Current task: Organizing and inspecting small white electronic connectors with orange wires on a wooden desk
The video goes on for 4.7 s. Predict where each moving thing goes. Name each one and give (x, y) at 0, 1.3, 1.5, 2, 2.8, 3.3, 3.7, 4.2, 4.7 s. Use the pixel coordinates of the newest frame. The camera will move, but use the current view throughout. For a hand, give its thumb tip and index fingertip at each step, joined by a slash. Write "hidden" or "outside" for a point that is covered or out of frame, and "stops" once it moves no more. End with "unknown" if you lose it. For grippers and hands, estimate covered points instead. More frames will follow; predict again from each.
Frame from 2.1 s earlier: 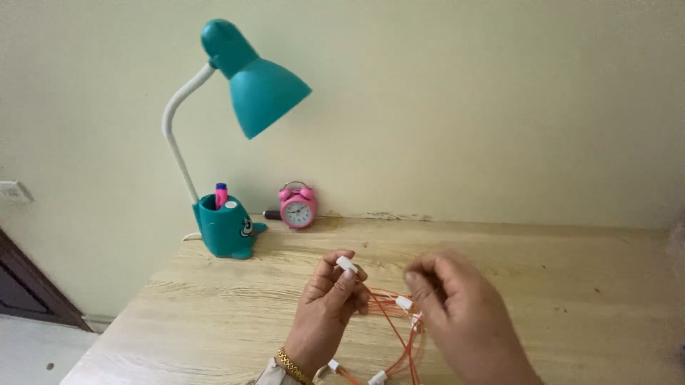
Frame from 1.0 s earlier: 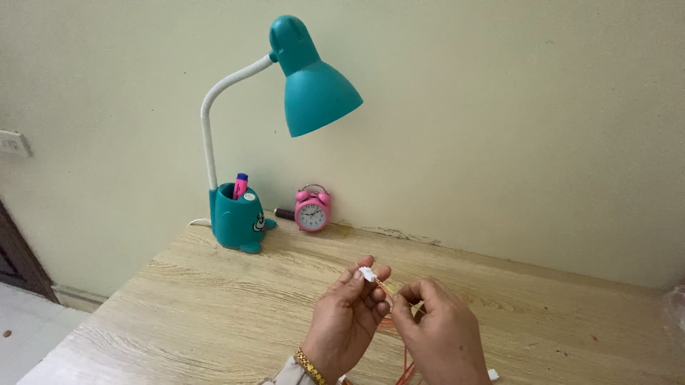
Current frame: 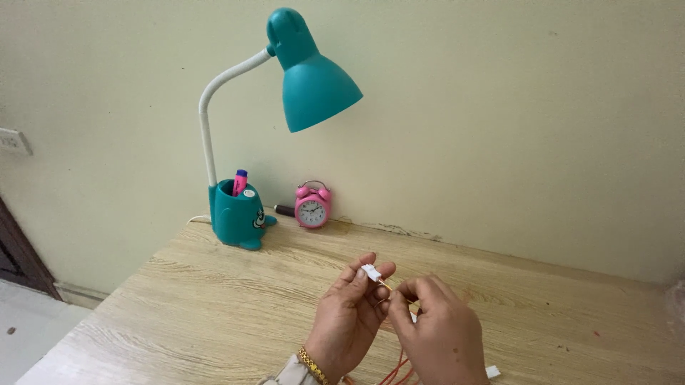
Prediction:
white connector with yellow and orange wires: (372, 274) (379, 278) (379, 278) (381, 279) (375, 276) (326, 269) (315, 288) (306, 298) (306, 298)
left hand: (366, 273)/(372, 258) (372, 277)/(378, 261) (374, 278)/(378, 262) (376, 280)/(378, 266) (370, 278)/(373, 263) (322, 267)/(324, 256) (312, 283)/(310, 273) (302, 290)/(302, 278) (334, 318)/(338, 311)
right hand: (399, 298)/(402, 298) (393, 296)/(402, 302) (394, 297)/(403, 305) (394, 299)/(400, 304) (394, 297)/(397, 295) (467, 283)/(465, 283) (502, 330)/(502, 328) (484, 343)/(484, 345) (470, 365)/(465, 363)

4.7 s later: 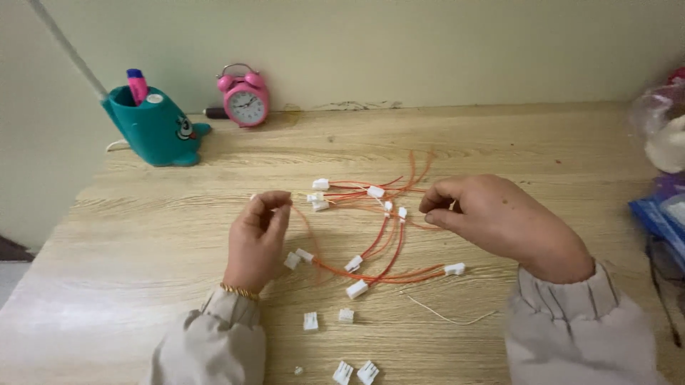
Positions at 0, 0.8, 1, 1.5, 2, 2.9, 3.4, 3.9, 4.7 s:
thin white wire with metal terminal: (447, 319) (428, 304) (430, 288) (437, 236) (452, 127) (543, 106) hidden hidden (364, 172)
red wire with white end connectors: (395, 259) (395, 259) (395, 259) (395, 259) (395, 259) (395, 259) (395, 259) (403, 257) (365, 186)
left hand: (288, 209)/(291, 201) (402, 242)/(411, 238) (349, 205)/(357, 197) (260, 179)/(262, 166) (297, 265)/(300, 247) (345, 253)/(350, 244) (364, 299)/(348, 282) (360, 282)/(351, 271) (334, 181)/(331, 168)
right hand: (430, 217)/(426, 217) (443, 306)/(447, 299) (420, 313)/(438, 310) (479, 200)/(476, 221) (471, 149)/(461, 123) (542, 117)/(528, 107) unknown

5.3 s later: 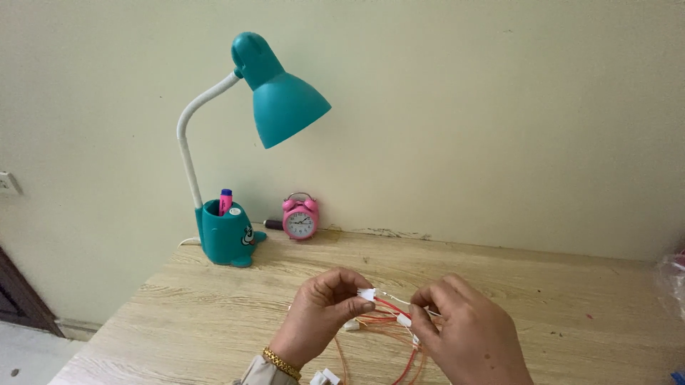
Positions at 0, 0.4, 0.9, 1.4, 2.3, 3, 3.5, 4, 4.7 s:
left hand: (375, 304)/(370, 294) (374, 304)/(369, 293) (376, 306)/(373, 295) (380, 310)/(376, 298) (384, 312)/(380, 302) (382, 313)/(384, 298) unknown
right hand: (416, 309)/(419, 312) (414, 306)/(417, 311) (412, 303)/(412, 310) (409, 304)/(409, 307) (405, 307)/(403, 309) (402, 304)/(401, 304) (393, 311)/(393, 309) stops

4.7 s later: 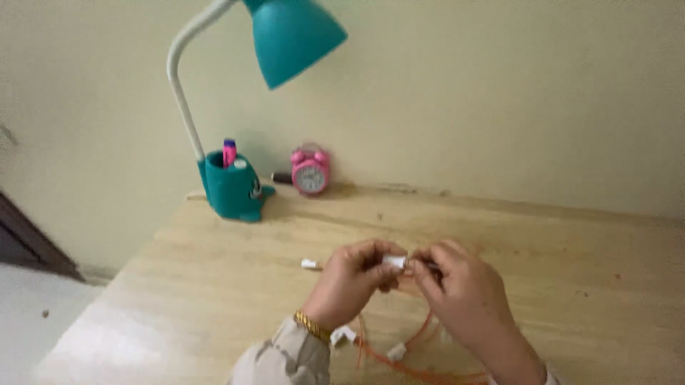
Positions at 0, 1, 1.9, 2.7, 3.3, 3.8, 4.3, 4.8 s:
red wire with white end connectors: (407, 267) (409, 280) (419, 312) stops
long orange wire with white connectors: (412, 374) (412, 374) (417, 367) (459, 374) (372, 369) outside outside outside
single orange wire: hidden hidden hidden hidden (482, 346) (471, 359) outside outside
left hand: (400, 264)/(402, 257) (381, 265)/(380, 258) (370, 263)/(373, 251) (460, 372)/(454, 363) (468, 366)/(456, 368) (457, 338)/(443, 344) (347, 278)/(350, 270) (356, 278)/(359, 271)
right hand: (415, 263)/(417, 264) (438, 260)/(436, 242) (502, 357)/(494, 345) (479, 370)/(484, 367) (477, 353)/(472, 337) (484, 342)/(472, 348) (487, 339)/(476, 338) (496, 334)/(489, 330)

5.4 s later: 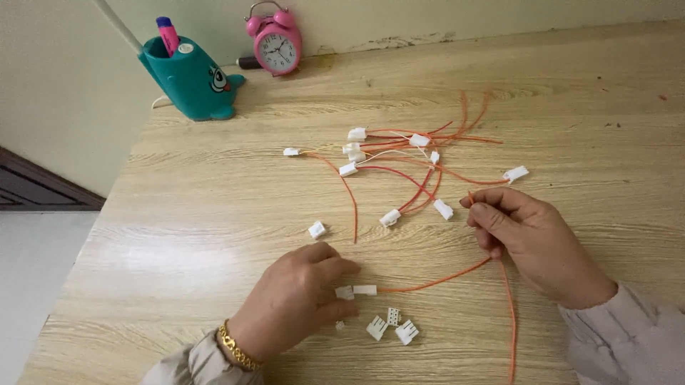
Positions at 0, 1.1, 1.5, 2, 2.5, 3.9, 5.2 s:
single orange wire: (508, 287) (391, 101) (391, 99) (394, 99) (393, 100) (381, 129) (368, 157)
white connector housing: (345, 292) (355, 90) (369, 94) (372, 92) (374, 96) (363, 129) (356, 164)
left hand: (358, 306)/(357, 273) (345, 89)/(364, 92) (357, 92)/(380, 92) (362, 87)/(375, 96) (366, 90)/(372, 102) (355, 124)/(369, 116) (355, 158)/(361, 150)
right hand: (476, 210)/(463, 205) (404, 108)/(397, 104) (403, 107)/(396, 99) (408, 103)/(399, 96) (406, 100)/(393, 93) (388, 132)/(387, 132) (374, 159)/(379, 155)

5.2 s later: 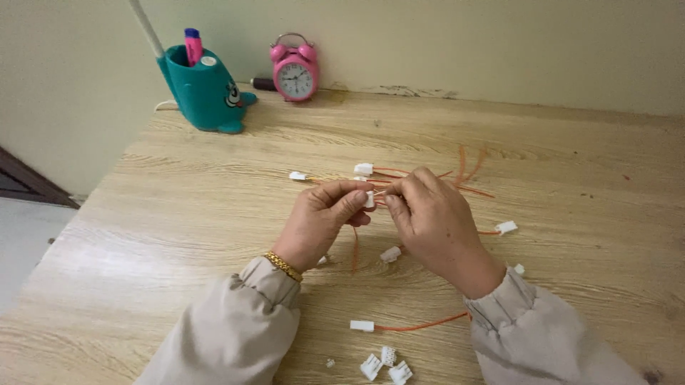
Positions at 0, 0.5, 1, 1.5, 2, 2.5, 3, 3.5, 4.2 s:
red wire with white end connectors: (408, 215) (408, 215) (408, 215) (408, 215) (408, 215) (392, 208) (403, 189) (403, 182) (404, 183)
white connector housing: (369, 199) (379, 200) (377, 201) (377, 205) (374, 219) (371, 233) stops
left hand: (367, 193)/(372, 185) (375, 196)/(379, 186) (373, 195)/(379, 188) (375, 197)/(378, 193) (410, 235)/(407, 226) (444, 244)/(455, 242) (404, 193)/(400, 181) (383, 177)/(391, 165) (385, 182)/(387, 158)
right hand: (388, 197)/(391, 194) (398, 196)/(399, 199) (395, 200)/(394, 199) (404, 199)/(406, 198) (433, 183)/(433, 186) (451, 168)/(446, 173) (435, 172)/(426, 174) (424, 180)/(417, 178) (420, 183)/(415, 182)

